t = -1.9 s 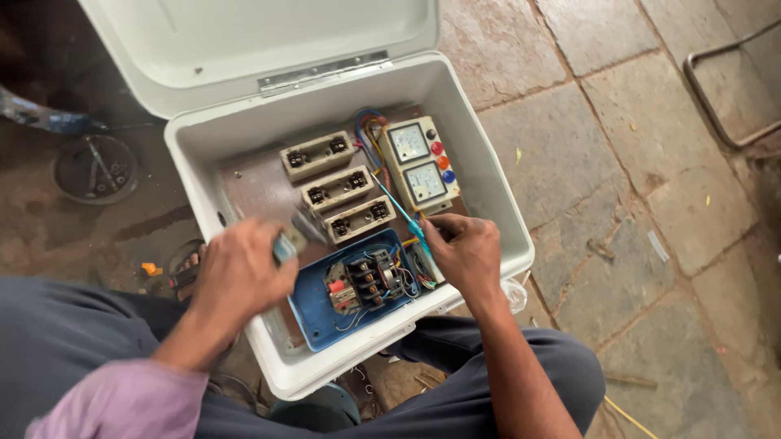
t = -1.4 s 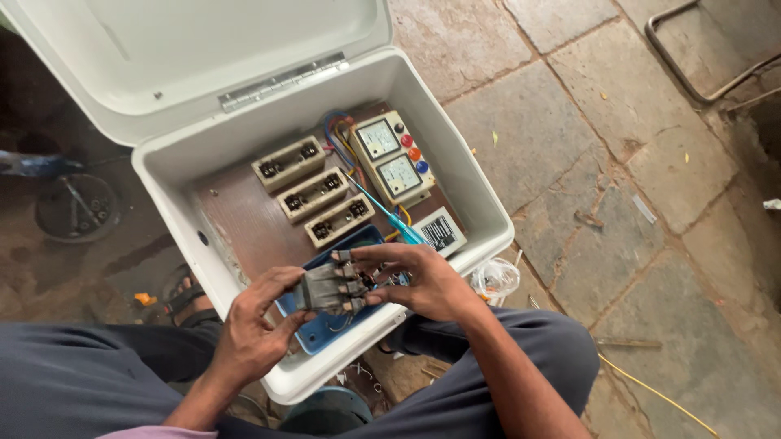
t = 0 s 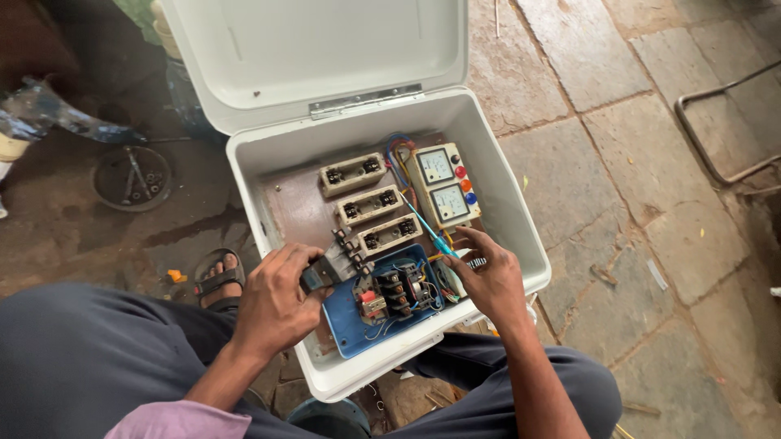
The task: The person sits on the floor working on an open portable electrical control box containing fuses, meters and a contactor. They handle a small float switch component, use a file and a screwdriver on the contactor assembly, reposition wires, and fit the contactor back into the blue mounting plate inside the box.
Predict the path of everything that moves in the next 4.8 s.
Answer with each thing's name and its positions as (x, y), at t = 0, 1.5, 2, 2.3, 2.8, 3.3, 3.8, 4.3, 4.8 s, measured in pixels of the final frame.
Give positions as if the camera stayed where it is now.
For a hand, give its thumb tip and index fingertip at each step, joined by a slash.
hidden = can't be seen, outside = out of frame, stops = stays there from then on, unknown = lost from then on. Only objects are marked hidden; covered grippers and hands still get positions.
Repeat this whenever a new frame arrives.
grey contactor block with copper contacts: (332, 266) (323, 235) stops
crumpled green and white tube: hidden hidden (109, 357) (107, 350) (54, 332) (341, 277) (355, 281) (355, 292) (349, 301)
left hand: (325, 291)/(320, 258) (289, 239)/(273, 195) (118, 418)/(97, 413) (149, 318)/(113, 297) (74, 308)/(89, 339) (347, 307)/(331, 265) (368, 286)/(360, 258) (364, 286)/(365, 278) (354, 294)/(352, 294)
right hand: (445, 258)/(458, 228) (661, 370)/(712, 381) unknown

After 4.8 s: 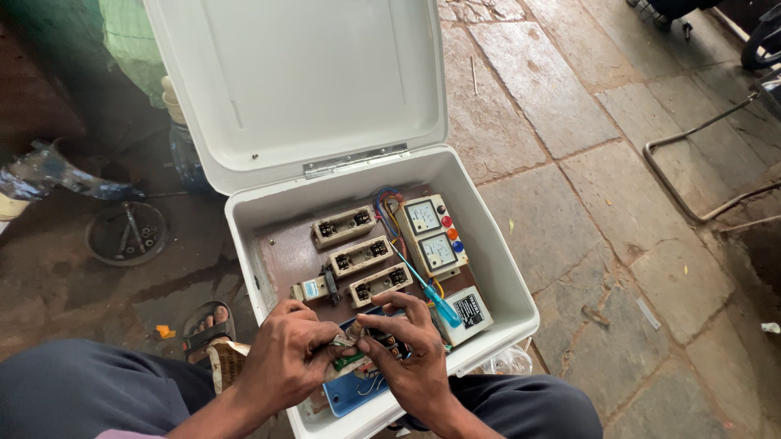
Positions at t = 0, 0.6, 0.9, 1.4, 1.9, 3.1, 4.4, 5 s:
grey contactor block with copper contacts: (316, 288) (316, 288) (316, 288) (316, 288) (316, 288) (359, 325) stops
crumpled green and white tube: (340, 356) (305, 303) (212, 270) (221, 257) (187, 304) stops
left hand: (344, 349)/(343, 349) (302, 298)/(307, 274) (227, 245)/(197, 248) (231, 251)/(208, 254) (307, 281)/(298, 265) (345, 341)/(356, 309) (339, 342)/(363, 308) (339, 338)/(363, 304)
right hand: (359, 346)/(358, 317) (390, 336)/(387, 306) (408, 331)/(395, 309) (412, 348)/(377, 326) (411, 296)/(399, 273) (444, 328)/(409, 301) (427, 344)/(382, 321) (446, 333)/(405, 316)

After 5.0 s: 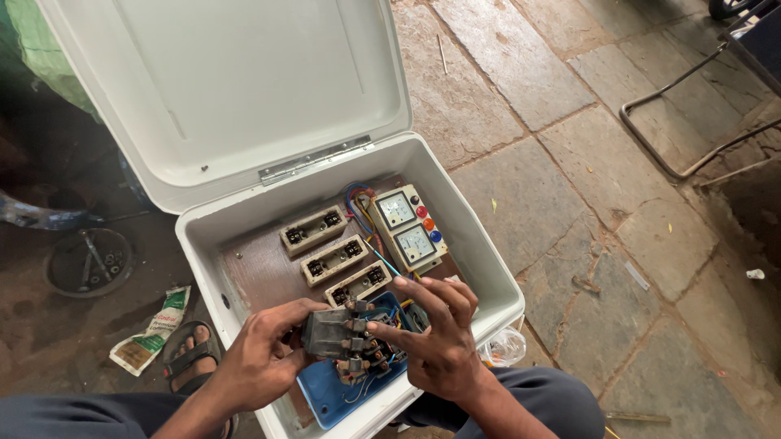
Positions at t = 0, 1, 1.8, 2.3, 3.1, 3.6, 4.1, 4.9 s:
grey contactor block with copper contacts: (336, 334) (335, 330) (326, 322) (326, 321) (323, 316) (330, 317) (325, 313) (335, 319)
left hand: (311, 354)/(333, 315) (312, 348)/(330, 311) (308, 342)/(326, 304) (312, 344)/(322, 299) (311, 345)/(319, 296) (324, 346)/(333, 318) (316, 344)/(325, 316) (328, 343)/(334, 308)
right hand: (422, 336)/(374, 324) (396, 361)/(347, 347) (408, 364)/(360, 350) (406, 364)/(366, 352) (387, 350)/(357, 347) (382, 365)/(333, 338) (400, 346)/(357, 334) (344, 366)/(351, 330)

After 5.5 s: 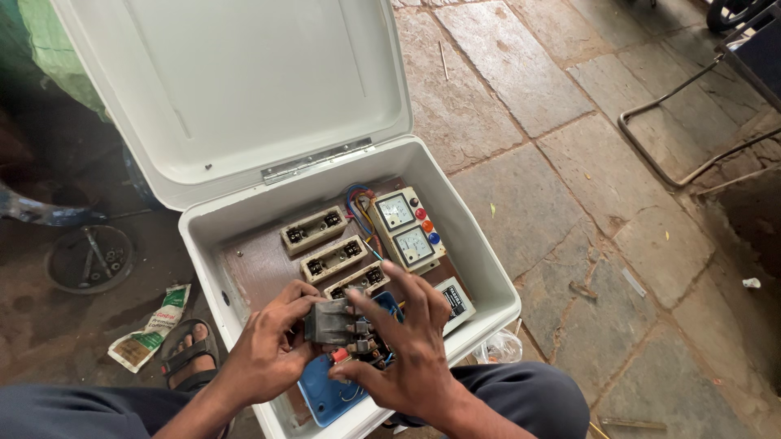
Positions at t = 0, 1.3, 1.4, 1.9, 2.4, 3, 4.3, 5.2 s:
grey contactor block with copper contacts: (334, 323) (333, 318) (332, 317) (325, 306) (301, 270) (308, 251) (294, 252) (309, 264)
left hand: (323, 341)/(333, 305) (321, 337)/(333, 299) (319, 337)/(331, 299) (312, 331)/(319, 293) (298, 294)/(291, 264) (307, 276)/(293, 253) (297, 273)/(285, 240) (294, 289)/(306, 247)
right hand: (329, 373)/(352, 298) (358, 354)/(373, 290) (356, 360)/(370, 299) (355, 376)/(371, 329) (367, 389)/(363, 345) (367, 379)/(370, 330) (389, 383)/(374, 340) (345, 355)/(356, 324)

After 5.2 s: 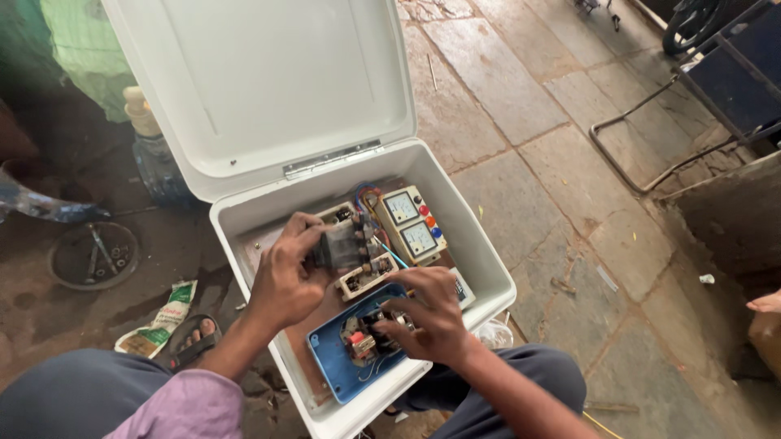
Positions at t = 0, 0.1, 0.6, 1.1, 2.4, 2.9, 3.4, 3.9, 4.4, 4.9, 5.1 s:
grey contactor block with copper contacts: (343, 246) (353, 253) (365, 270) (361, 279) (337, 253) (342, 256) (350, 250) (348, 250) (343, 251) stops
left hand: (330, 269)/(340, 231) (330, 274)/(346, 239) (345, 291)/(355, 254) (332, 296)/(352, 260) (313, 274)/(328, 242) (314, 279)/(328, 244) (323, 271)/(334, 243) (319, 271)/(332, 241) (320, 270)/(330, 238) (316, 273)/(327, 238) (317, 276)/(329, 243)
right hand: (374, 328)/(382, 301) (382, 311)/(398, 271) (365, 301)/(389, 239) (393, 310)/(399, 260) (393, 372)/(382, 336) (398, 364)/(371, 340) (410, 364)/(390, 346) (407, 355)/(397, 343) (400, 355)/(395, 342) (369, 365)/(360, 328) (363, 360)/(353, 332)

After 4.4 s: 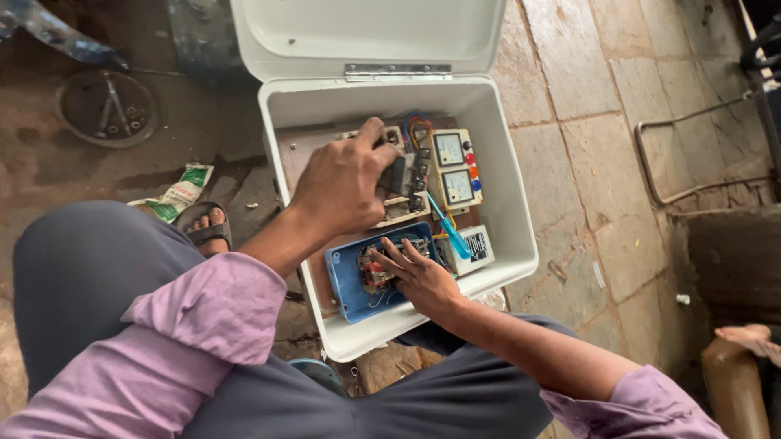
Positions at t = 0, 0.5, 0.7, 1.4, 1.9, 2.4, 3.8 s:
grey contactor block with copper contacts: (404, 176) (400, 175) (399, 180) (388, 191) (389, 265) stops
left hand: (375, 189)/(393, 158) (368, 192)/(387, 158) (368, 195)/(387, 164) (361, 204)/(370, 180) (377, 287)/(369, 265) (384, 296)/(371, 279) (392, 271)/(368, 255)
right hand: (410, 294)/(407, 280) (381, 295)/(381, 259) (375, 289)/(372, 261) (387, 273)/(385, 271) (446, 232)/(452, 224) (447, 242)/(450, 234) (410, 276)/(396, 254)

